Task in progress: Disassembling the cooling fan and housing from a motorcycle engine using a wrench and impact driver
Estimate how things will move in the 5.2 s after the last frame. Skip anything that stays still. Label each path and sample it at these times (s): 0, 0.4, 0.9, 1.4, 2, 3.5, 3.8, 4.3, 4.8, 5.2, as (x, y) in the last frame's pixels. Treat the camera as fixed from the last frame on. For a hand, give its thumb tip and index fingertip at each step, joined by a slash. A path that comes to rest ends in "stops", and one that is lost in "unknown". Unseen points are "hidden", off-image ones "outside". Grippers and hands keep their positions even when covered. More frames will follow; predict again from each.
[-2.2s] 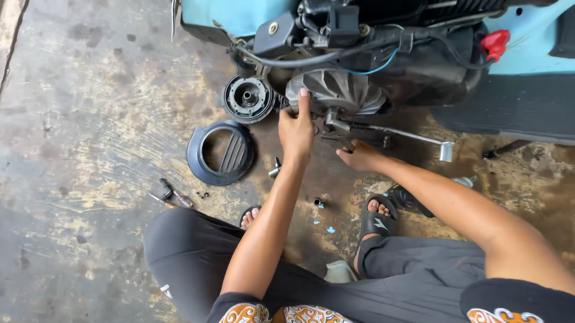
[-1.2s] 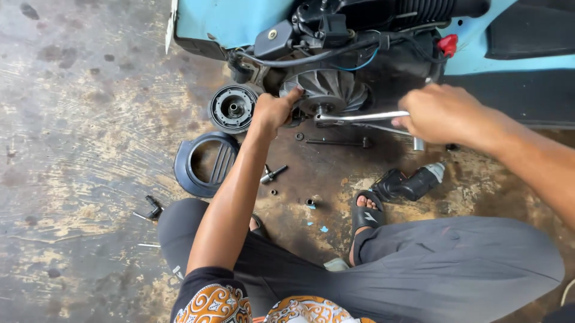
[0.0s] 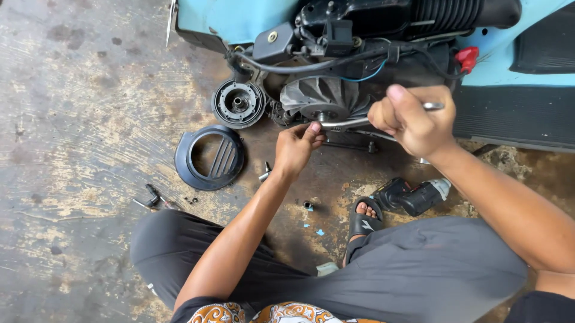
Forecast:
silver adjustable wrench: (367, 121) (295, 87) (267, 120) (281, 135) (313, 120) (330, 138) (360, 140) (368, 128) (280, 96) (275, 126)
short steel puller sleeve: (322, 117) (312, 116) (305, 115) (320, 115) (327, 107) (324, 119) (317, 128) (301, 142) (306, 122) (309, 112)
left hand: (316, 125)/(315, 128) (276, 121)/(280, 133) (153, 97)/(173, 99) (227, 122)/(229, 120) (303, 135)/(293, 125) (293, 133)/(289, 127) (278, 114)/(275, 112) (267, 114)/(268, 113) (203, 80)/(207, 82) (176, 74)/(183, 76)
right hand: (395, 92)/(407, 135) (275, 86)/(296, 117) (192, 112)/(214, 104) (244, 142)/(247, 142) (271, 148)/(270, 147) (326, 154)/(332, 165) (380, 161)/(391, 159) (396, 133)/(407, 123) (261, 107)/(285, 104) (233, 139)/(226, 131)

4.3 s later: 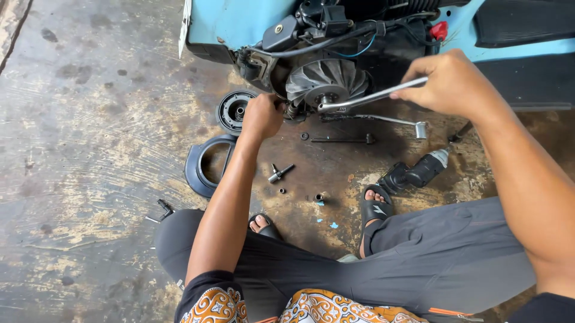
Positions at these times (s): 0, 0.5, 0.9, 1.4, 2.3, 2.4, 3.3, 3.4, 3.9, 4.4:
silver adjustable wrench: (373, 96) (290, 58) (285, 116) (323, 118) (339, 124) (346, 123) (357, 129) (356, 130) (339, 173) (337, 170)
left hand: (280, 106)/(280, 106) (223, 80)/(225, 83) (203, 74)/(207, 77) (317, 128)/(309, 118) (330, 125)/(323, 124) (329, 124)/(321, 122) (288, 100)/(284, 99) (289, 100)/(285, 100) (289, 108)/(277, 105) (296, 118)/(283, 113)
right hand: (398, 94)/(405, 85) (285, 83)/(306, 74) (248, 138)/(242, 130) (305, 147)/(306, 146) (320, 155)/(322, 160) (334, 151)/(335, 148) (344, 144)/(349, 149) (342, 143)/(347, 147) (340, 187)/(343, 187) (337, 183)/(345, 176)

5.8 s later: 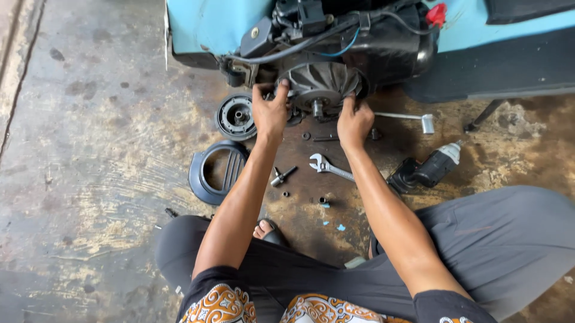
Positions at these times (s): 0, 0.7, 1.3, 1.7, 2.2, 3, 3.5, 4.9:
finned flywheel with flat silver back: (319, 87) (322, 89) (296, 135) (283, 161) (285, 161) (321, 154) (297, 162) (274, 162)
short steel puller sleeve: (317, 109) (320, 112) (297, 152) hidden hidden hidden hidden (293, 159)
small dark metal socket: (268, 93) (268, 101) (254, 141) (256, 174) (257, 179) hidden hidden hidden
left hand: (285, 82)/(276, 87) (284, 85)/(277, 93) (275, 136)/(266, 124) (269, 179)/(263, 164) (257, 174)/(263, 161) (297, 185)/(300, 159) (300, 201)/(297, 180) (268, 152)/(269, 161)
right hand: (353, 96)/(346, 110) (352, 97)/(351, 103) (336, 138)/(321, 138) (303, 146)/(298, 154) (308, 148)/(308, 149) (337, 148)/(342, 145) (316, 146)/(315, 145) (289, 158)/(292, 154)

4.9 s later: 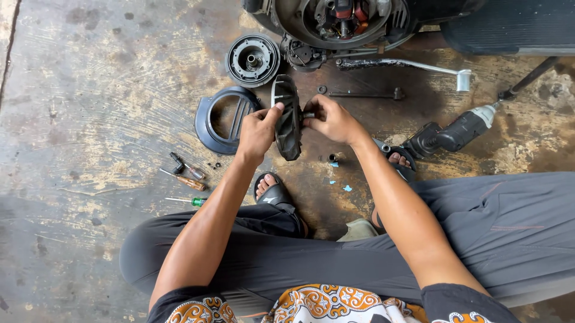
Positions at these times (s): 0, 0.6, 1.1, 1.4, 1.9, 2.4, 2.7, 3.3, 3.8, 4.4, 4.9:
finned flywheel with flat silver back: (287, 118) (287, 118) (286, 117) (282, 119) (288, 127) (250, 172) (236, 187) (230, 186) (238, 194) (234, 197) (224, 201)
short steel puller sleeve: (308, 116) (308, 117) (326, 111) (359, 106) hidden hidden hidden hidden hidden hidden (236, 179)
left hand: (281, 106)/(282, 117) (279, 107)/(280, 116) (272, 110)/(276, 125) (270, 112)/(275, 126) (301, 150)/(286, 143) (262, 199)/(248, 190) (248, 212)/(235, 201) (246, 212)/(234, 199) (254, 217)/(244, 203) (244, 208)/(245, 204) (233, 202)/(225, 197)
right hand: (304, 115)/(307, 111) (308, 117)/(311, 117) (327, 103)/(318, 103) (354, 97)/(348, 97) (316, 101)/(316, 119) (260, 163)/(267, 168) (242, 177)/(254, 182) (241, 177)/(249, 181) (254, 188)/(259, 181) (250, 190)/(259, 179) (247, 186)/(240, 178)

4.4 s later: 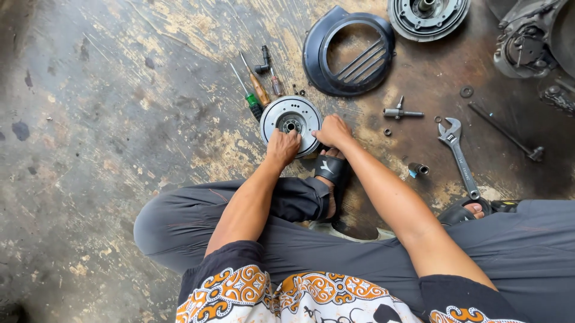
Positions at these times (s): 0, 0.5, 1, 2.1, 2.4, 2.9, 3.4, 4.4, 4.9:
finned flywheel with dark ringed back: (428, 9) (428, 9) (428, 9) (428, 9) (428, 9) outside (391, 22) (437, 145) (438, 142)
short steel puller sleeve: hidden (317, 120) (311, 125) (305, 119) (303, 117) (303, 117) hidden hidden hidden
small dark metal socket: hidden hidden (292, 111) (282, 114) stops
chrome kick-start lever: (562, 99) (562, 99) (562, 99) (562, 99) (562, 99) (562, 99) (562, 99) (562, 99) (559, 139)
left hand: (291, 142)/(293, 138) (291, 134)/(286, 123) (293, 122)/(292, 107) (329, 85)/(337, 63) (360, 73)/(369, 50) (359, 63)/(368, 46) (341, 39)/(346, 48) (405, 94)/(427, 102) (408, 89)/(418, 98)
right hand: (314, 133)/(327, 127) (317, 130)/(315, 117) (312, 130)/(311, 115) (371, 83)/(380, 62) (391, 49)/(401, 13) (395, 29)/(398, 21) (385, 59)/(399, 45) (544, 161)/outside (555, 186)/outside

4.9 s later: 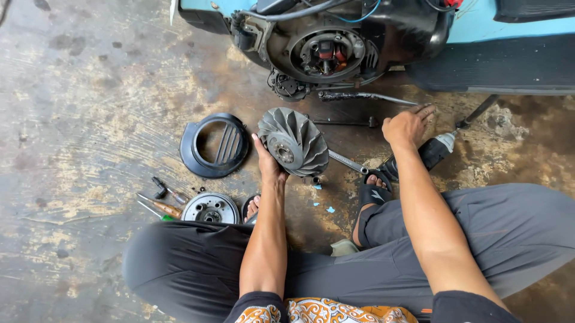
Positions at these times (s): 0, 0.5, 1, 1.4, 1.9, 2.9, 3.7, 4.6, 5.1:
finned flywheel with dark ringed back: (293, 142) (287, 142) (289, 138) (312, 131) (322, 130) (305, 129) (289, 140) (274, 134) (273, 130)
left hand: (250, 127)/(272, 129) (248, 126)/(273, 126) (250, 122)/(275, 123) (262, 115)/(287, 118) (273, 113)/(297, 121) (263, 116)/(281, 124) (251, 114)/(280, 111) (240, 117)/(268, 114) (239, 114)/(263, 112)
right hand: (390, 119)/(415, 112) (382, 124)/(399, 121) (392, 125)/(400, 127) (397, 108)/(417, 106) (404, 116)/(408, 116) (404, 120)/(411, 122) (393, 118)/(425, 103) (318, 68)/(315, 57) (335, 79)/(334, 66)

